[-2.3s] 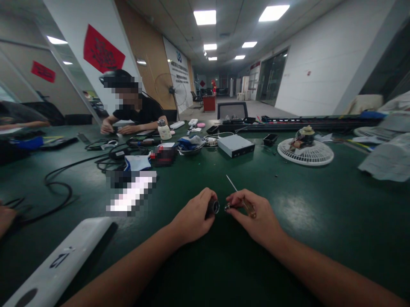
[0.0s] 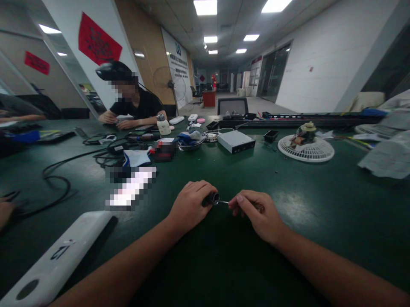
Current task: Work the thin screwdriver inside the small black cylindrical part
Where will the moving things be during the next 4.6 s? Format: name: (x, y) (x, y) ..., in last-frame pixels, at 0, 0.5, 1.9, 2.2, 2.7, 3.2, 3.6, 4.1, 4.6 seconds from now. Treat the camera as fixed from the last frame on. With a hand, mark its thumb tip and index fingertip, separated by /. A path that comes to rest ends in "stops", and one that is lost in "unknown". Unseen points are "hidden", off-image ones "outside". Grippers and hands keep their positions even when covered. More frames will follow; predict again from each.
small black cylindrical part: (212, 199) (213, 199) (209, 195) (217, 202) (219, 205) (221, 209) (221, 213) (211, 197) (211, 199)
thin screwdriver with amber handle: (241, 205) (242, 203) (235, 197) (243, 190) (243, 191) (240, 193) (239, 195) (242, 198) (241, 206)
small metal insert: hidden hidden hidden (230, 201) (226, 202) (226, 208) hidden hidden hidden
left hand: (211, 200)/(217, 196) (210, 200)/(218, 195) (208, 199)/(215, 188) (214, 206)/(225, 196) (219, 209)/(227, 199) (224, 214)/(228, 202) (224, 218)/(229, 206) (210, 202)/(213, 194) (210, 201)/(213, 196)
right hand: (235, 196)/(229, 208) (238, 193)/(231, 205) (229, 212)/(227, 207) (235, 203)/(233, 198) (232, 205)/(236, 202) (228, 207)/(235, 205) (228, 208)/(234, 207) (246, 192)/(231, 193) (236, 200)/(227, 209)

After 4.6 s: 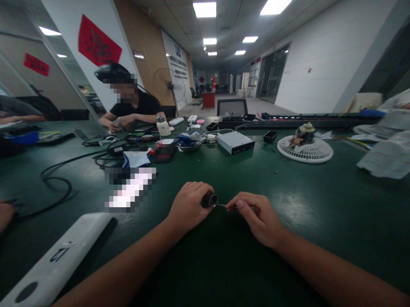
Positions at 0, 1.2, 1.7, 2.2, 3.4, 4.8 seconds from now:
small black cylindrical part: (210, 200) (212, 199) (212, 200) (212, 199) (207, 195) (220, 211)
thin screwdriver with amber handle: (240, 207) (240, 205) (238, 208) (238, 209) (236, 203) (240, 195)
left hand: (210, 202)/(212, 197) (212, 201)/(218, 193) (211, 201)/(219, 192) (212, 201)/(218, 193) (207, 199)/(212, 189) (221, 215)/(228, 206)
right hand: (235, 201)/(226, 210) (233, 202)/(227, 208) (229, 208)/(224, 210) (230, 210)/(223, 212) (228, 220)/(229, 211) (227, 213)/(233, 206)

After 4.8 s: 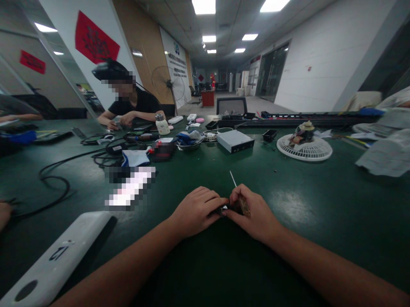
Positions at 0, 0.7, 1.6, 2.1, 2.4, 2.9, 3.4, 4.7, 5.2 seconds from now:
small black cylindrical part: (220, 210) (222, 212) (209, 201) (211, 197) (214, 201) (214, 198) (213, 192) (217, 206) (209, 202)
thin screwdriver with amber handle: (240, 194) (241, 198) (239, 209) (239, 207) (240, 209) (242, 207) (238, 198) (238, 193) (239, 206)
left hand: (221, 214)/(228, 205) (223, 218)/(230, 208) (212, 201)/(208, 197) (212, 200)/(215, 195) (215, 204)/(219, 198) (213, 202)/(220, 194) (217, 198)/(216, 185) (219, 211)/(222, 202) (213, 201)/(209, 198)
right hand: (227, 212)/(233, 204) (228, 211)/(234, 206) (230, 209)/(221, 213) (234, 203)/(226, 212) (231, 205)/(225, 214) (234, 201)/(229, 211) (231, 210)/(231, 205) (228, 203)/(228, 198) (234, 205)/(224, 210)

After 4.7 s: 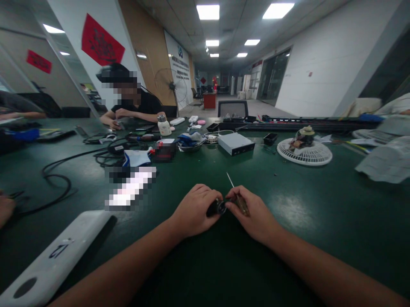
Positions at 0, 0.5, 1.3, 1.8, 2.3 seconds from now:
small black cylindrical part: (217, 207) (209, 203) (211, 203) (215, 204) (214, 205)
thin screwdriver with amber handle: (238, 194) (239, 208) (240, 214) stops
left hand: (219, 212)/(222, 204) (212, 202)/(209, 199) (219, 209)/(216, 202) (220, 211)/(221, 201) (220, 211)/(221, 202)
right hand: (228, 204)/(228, 200) (233, 206)/(223, 211) (231, 212)/(226, 222) (233, 208)/(230, 219) (234, 209)/(230, 221)

